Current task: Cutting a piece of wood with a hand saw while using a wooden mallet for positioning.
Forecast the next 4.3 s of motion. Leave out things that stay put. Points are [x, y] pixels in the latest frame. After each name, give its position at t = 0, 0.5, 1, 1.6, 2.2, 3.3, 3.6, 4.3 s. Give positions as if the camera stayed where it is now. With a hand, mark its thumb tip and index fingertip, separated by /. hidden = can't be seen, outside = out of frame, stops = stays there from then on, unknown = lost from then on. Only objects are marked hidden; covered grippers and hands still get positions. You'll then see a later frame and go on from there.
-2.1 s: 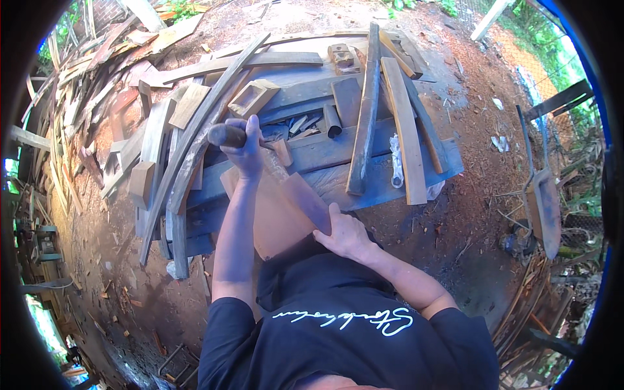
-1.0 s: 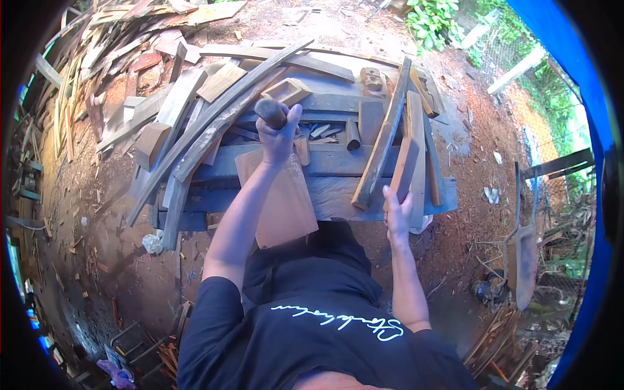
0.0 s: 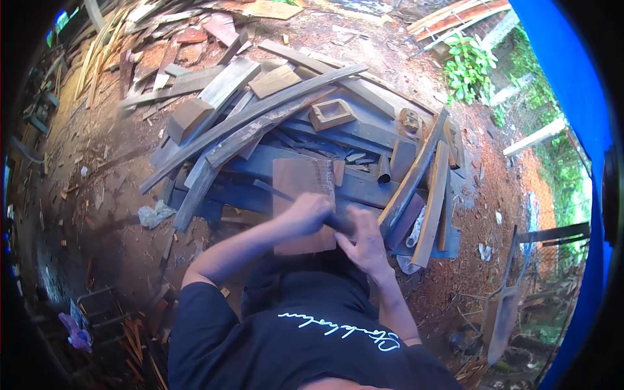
wooden-handled chisel: [330, 219] [407, 213] [413, 206] stops
wide reddish-brown wooden board: [303, 200] [303, 200] [303, 200] [303, 200] [307, 207] [310, 188] stops
small hand saw with white wrapped handle: [418, 220] [418, 220] [418, 220] [418, 220] [418, 220] [418, 220] [418, 220] [423, 208]
slightly curved light wooden plank: [435, 205] [435, 205] [435, 205] [435, 205] [435, 205] [435, 192] [448, 195] [443, 204]
left hand: [320, 216]/[324, 212] [234, 349]/[229, 345] unknown
right hand: [344, 230]/[359, 209] [393, 224]/[398, 227] [395, 221]/[418, 213] [339, 239]/[347, 232] [328, 243]/[338, 230] [410, 232]/[433, 225] [426, 233]/[448, 229] [411, 220]/[419, 221]

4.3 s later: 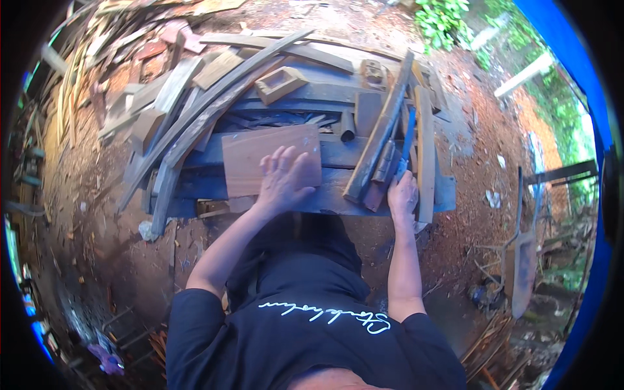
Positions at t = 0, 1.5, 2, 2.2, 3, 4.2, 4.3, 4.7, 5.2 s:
small hand saw with white wrapped handle: [404, 162] [331, 175] [324, 174] [323, 174] [324, 163] [321, 145] [322, 149] [322, 149] [325, 168]
left hand: [310, 190]/[305, 154] [312, 132]/[304, 119] [311, 129]/[302, 119] [310, 129]/[302, 120] stops
right hand: [395, 178]/[405, 177] [328, 198]/[335, 200] [318, 198]/[327, 199] [319, 199]/[328, 200] [322, 186]/[332, 188] [322, 169]/[331, 170] [322, 173]/[332, 173] [321, 173]/[331, 173] [325, 185]/[334, 185]

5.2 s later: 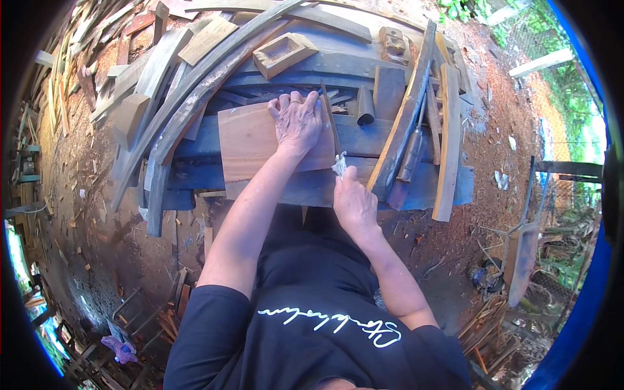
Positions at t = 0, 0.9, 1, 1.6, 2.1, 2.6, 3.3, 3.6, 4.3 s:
small hand saw with white wrapped handle: [338, 157] [336, 142] [332, 123] [339, 164] [339, 148] [332, 120] [341, 149] [338, 138] [333, 117]
right hand: [336, 174]/[347, 173] [335, 170]/[344, 171] [332, 152]/[342, 153] [335, 178]/[346, 178] [337, 170]/[348, 169] [331, 149]/[341, 149] [338, 165]/[348, 166] [336, 157]/[347, 155] [335, 143]/[344, 143]

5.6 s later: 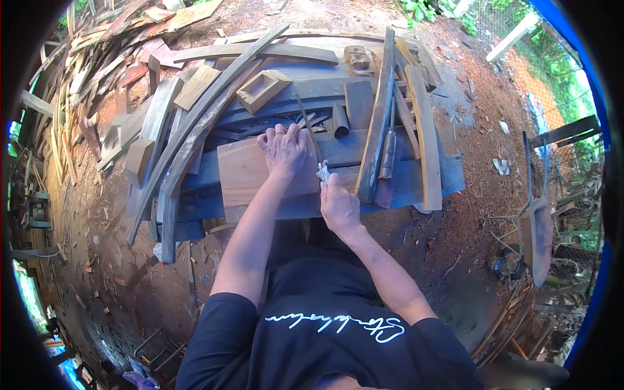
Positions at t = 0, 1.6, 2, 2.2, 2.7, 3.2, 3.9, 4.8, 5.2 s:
small hand saw with white wrapped handle: [321, 165] [314, 154] [311, 151] [315, 158] [314, 162] [306, 144] [314, 166] [331, 191] [323, 192]
left hand: [302, 132]/[296, 130] [303, 131]/[296, 133] [299, 134]/[293, 137] [301, 134]/[295, 136] [297, 126]/[290, 131] [295, 125]/[289, 132] stops
right hand: [323, 184]/[332, 186] [315, 180]/[324, 181] [313, 174]/[322, 172] [316, 180]/[324, 178] [318, 185]/[322, 182] [311, 167]/[317, 167] [318, 183]/[323, 182] [332, 207]/[339, 210] [323, 208]/[331, 211]

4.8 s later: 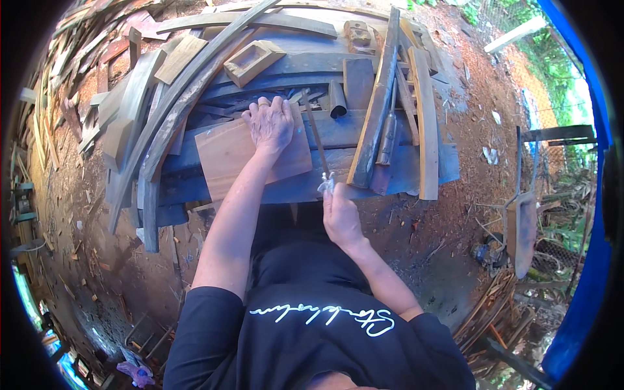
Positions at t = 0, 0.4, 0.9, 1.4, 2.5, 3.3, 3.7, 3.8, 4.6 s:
small hand saw with white wrapped handle: [326, 175] [316, 174] [315, 175] [320, 171] [313, 169] [310, 167] [309, 143] [312, 146] [325, 150]
left hand: [285, 102]/[279, 105] [283, 101]/[276, 103] [283, 102]/[278, 104] [284, 102]/[280, 105] [288, 103]/[281, 107] [288, 102]/[280, 108] [289, 101]/[281, 105] [290, 101]/[283, 107] [207, 181]/[208, 174]
right hand: [326, 192]/[333, 194] [316, 192]/[324, 195] [315, 192]/[323, 193] [318, 188]/[327, 188] [313, 186]/[323, 188] [309, 184]/[319, 186] [311, 163]/[320, 166] [313, 167]/[322, 169] [321, 165]/[327, 168]

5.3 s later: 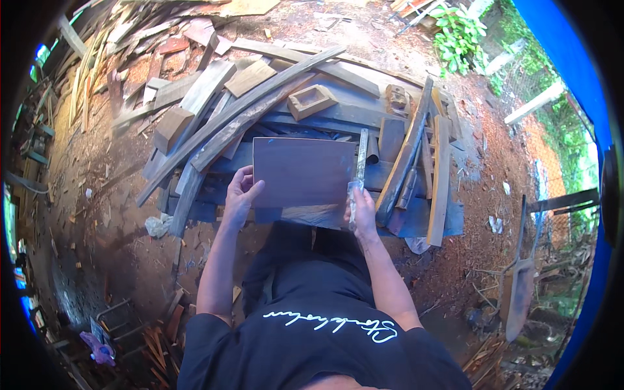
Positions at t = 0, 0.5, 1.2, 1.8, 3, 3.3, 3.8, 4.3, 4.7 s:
wide reddish-brown wooden board: [304, 173] [317, 170] [302, 175] [303, 172] [300, 175] stops
small hand saw with white wrapped handle: [359, 180] [380, 161] [359, 182] [354, 208] [346, 197] [346, 199] [346, 189] [353, 198] [349, 198]
left hand: [263, 181]/[259, 169] [260, 173]/[263, 165] [256, 181]/[253, 169] [323, 186]/[322, 171] [337, 172]/[334, 152] [337, 172]/[333, 152] [338, 171]/[334, 152] [339, 158]/[340, 146] [329, 138]/[324, 138]
right hand: [358, 185]/[350, 190] [386, 169]/[367, 165] [354, 191]/[347, 191] [351, 222]/[355, 224] [342, 212]/[348, 216] [343, 212]/[350, 217] [344, 203]/[350, 207] [351, 209]/[355, 213] [345, 210]/[350, 216]

